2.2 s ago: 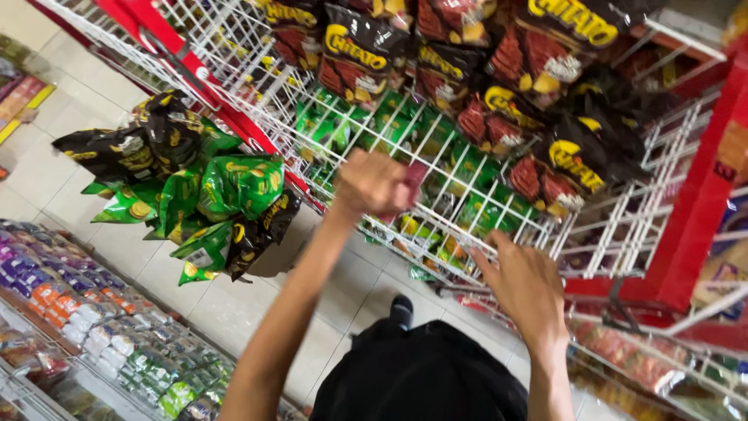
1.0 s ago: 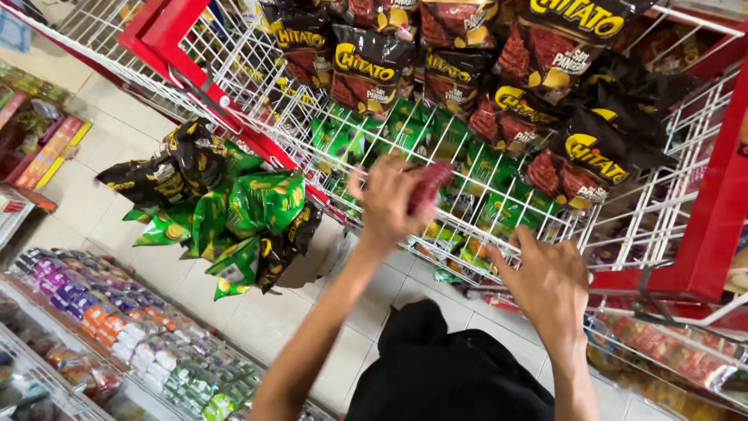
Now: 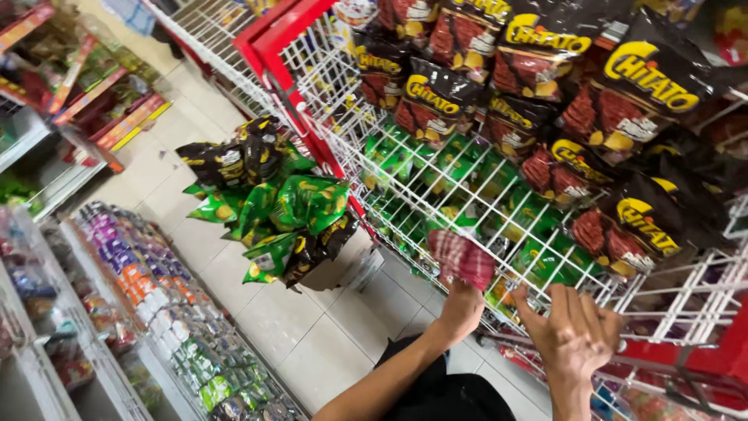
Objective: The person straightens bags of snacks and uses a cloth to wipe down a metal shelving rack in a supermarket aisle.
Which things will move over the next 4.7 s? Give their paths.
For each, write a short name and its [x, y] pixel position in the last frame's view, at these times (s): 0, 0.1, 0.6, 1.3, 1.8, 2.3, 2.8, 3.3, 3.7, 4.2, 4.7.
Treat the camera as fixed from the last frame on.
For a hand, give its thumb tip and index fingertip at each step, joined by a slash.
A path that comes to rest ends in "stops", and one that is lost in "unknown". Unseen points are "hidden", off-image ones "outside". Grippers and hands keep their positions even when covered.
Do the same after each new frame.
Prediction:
red checkered cloth: [462, 258] [481, 277] [433, 253] [426, 269] [324, 110] [378, 146] [430, 181] [456, 159] [468, 197] [406, 155] [370, 144]
left hand: [472, 290]/[480, 271] [483, 299]/[494, 286] [433, 255]/[431, 229] [398, 257]/[410, 256] [306, 123]/[299, 105] [388, 157]/[378, 162] [459, 182]/[479, 195] [431, 170]/[463, 170] [444, 181]/[468, 182] [374, 158]/[402, 133] [346, 178]/[352, 155]
right hand: [524, 285]/[554, 308] [518, 288]/[556, 311] [523, 293]/[545, 322] [522, 298]/[548, 294] [420, 205]/[430, 189] [412, 199]/[430, 183] [464, 220]/[511, 208] [459, 229]/[496, 198] [457, 216]/[466, 201] [401, 178]/[422, 152] [347, 161]/[360, 118]

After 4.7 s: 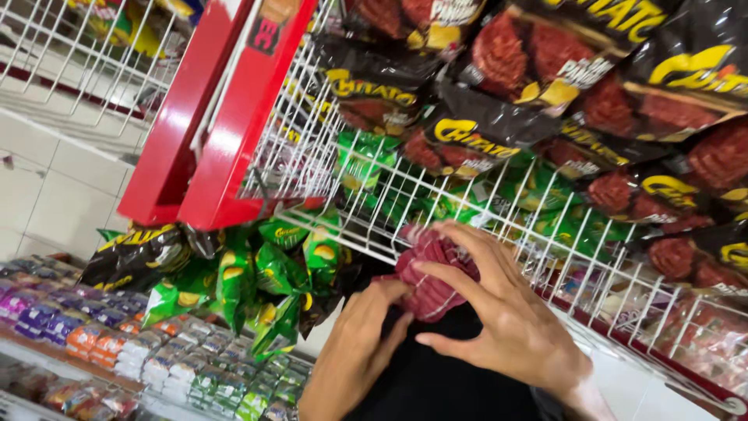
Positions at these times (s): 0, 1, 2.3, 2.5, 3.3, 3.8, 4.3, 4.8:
red checkered cloth: [432, 276] [417, 283] [440, 299] [476, 320] [456, 296] [498, 317] [485, 323] [434, 324]
left hand: [406, 322]/[404, 290] [376, 289]/[374, 279] [383, 243]/[380, 240] [384, 242]/[381, 238] [388, 244]/[385, 238] [387, 247]/[387, 236] [387, 246]/[384, 239] [385, 260]/[386, 256]
right hand: [424, 337]/[418, 263] [433, 308]/[424, 263] [479, 332]/[453, 275] [498, 349]/[487, 289] [472, 313]/[466, 277] [517, 349]/[504, 294] [504, 346]/[504, 299] [438, 347]/[435, 306]

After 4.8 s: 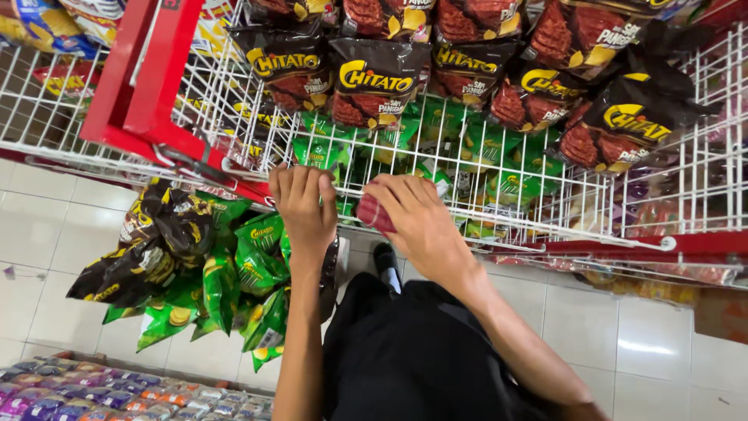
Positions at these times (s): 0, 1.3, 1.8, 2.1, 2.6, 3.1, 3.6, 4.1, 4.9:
red checkered cloth: [374, 212] [366, 236] [409, 218] [305, 197] [394, 205] [434, 225] [295, 205] [234, 199] [214, 173]
left hand: [324, 175]/[328, 178] [390, 243]/[361, 223] [407, 227]/[402, 214] [304, 195]/[280, 195] [416, 210]/[393, 206] [422, 231]/[416, 238] [321, 193]/[291, 192] [252, 191]/[229, 195] [230, 164]/[192, 187]
right hand: [387, 238]/[367, 189] [421, 226]/[427, 204] [444, 207]/[451, 202] [449, 204]/[449, 197] [450, 193]/[452, 196] [468, 202]/[472, 208] [363, 202]/[366, 169] [342, 182]/[334, 175] [347, 184]/[331, 169]

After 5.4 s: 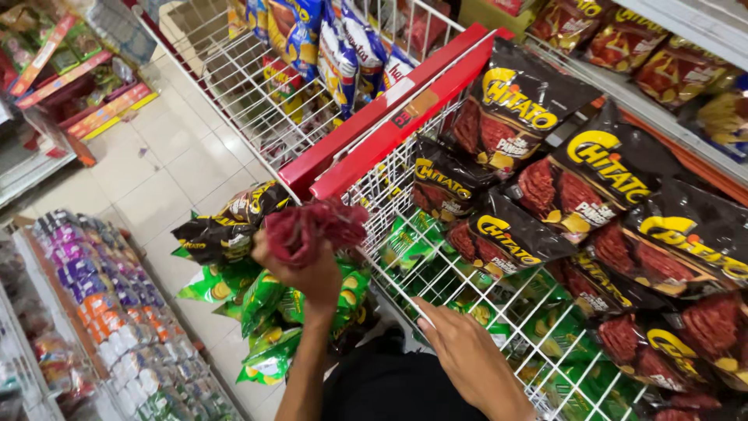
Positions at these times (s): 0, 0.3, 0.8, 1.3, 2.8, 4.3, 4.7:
red checkered cloth: [311, 230] [342, 188] [440, 120] [427, 135] [382, 194] [358, 250] [514, 344]
left hand: [325, 225]/[289, 230] [353, 195]/[321, 164] [426, 147]/[433, 104] [410, 161]/[435, 114] [376, 217]/[398, 162] [362, 260]/[350, 248] [523, 356]/[515, 318]
right hand: [423, 323]/[417, 294] [426, 322]/[419, 295] [433, 323]/[425, 298] [436, 322]/[434, 297] [457, 364]/[453, 336] [442, 353]/[439, 333] outside/[561, 381]

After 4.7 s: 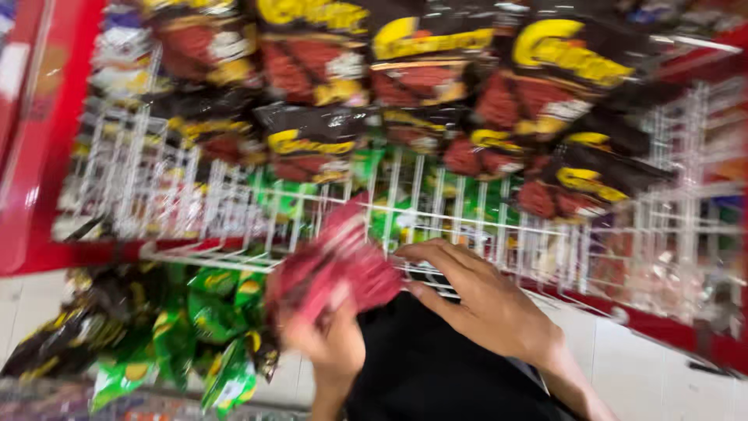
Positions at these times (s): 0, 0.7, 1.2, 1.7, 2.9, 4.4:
red checkered cloth: [334, 271] [515, 295] [530, 287] [272, 218] [432, 238] [396, 320]
left hand: [347, 276]/[322, 247] [537, 303]/[530, 302] [511, 299]/[524, 283] [257, 235]/[268, 201] [413, 249]/[449, 230] [391, 346]/[360, 334]
right hand: [419, 293]/[408, 256] [544, 314]/[557, 313] [549, 324]/[549, 328] [433, 314]/[433, 293] [398, 272]/[402, 280] [514, 365]/[508, 344]

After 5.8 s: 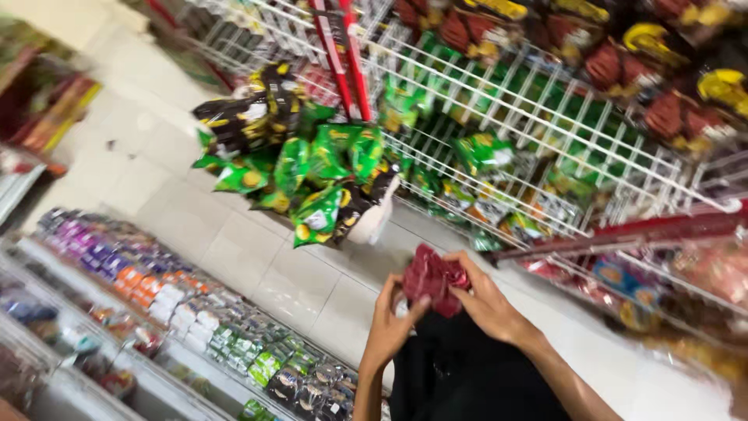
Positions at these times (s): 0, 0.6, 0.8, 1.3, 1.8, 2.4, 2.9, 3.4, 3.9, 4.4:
red checkered cloth: [432, 281] [534, 226] [522, 195] [422, 148] [563, 203] [415, 133] [393, 116] [470, 200] [522, 250] [539, 250]
left hand: [435, 308]/[421, 288] [487, 246]/[483, 224] [476, 215]/[476, 200] [455, 234]/[458, 234] [452, 194]/[456, 192] [427, 160]/[428, 156] [379, 204]/[382, 199] [483, 193]/[478, 189] [533, 230]/[519, 248] [500, 143]/[483, 133]
right hand: [449, 291]/[442, 270] [538, 228]/[545, 215] [524, 196]/[533, 186] [425, 159]/[432, 140] [557, 223]/[563, 206] [419, 131]/[429, 120] [396, 110]/[399, 98] [480, 217]/[474, 194] [539, 259]/[545, 241] [560, 254]/[559, 244]

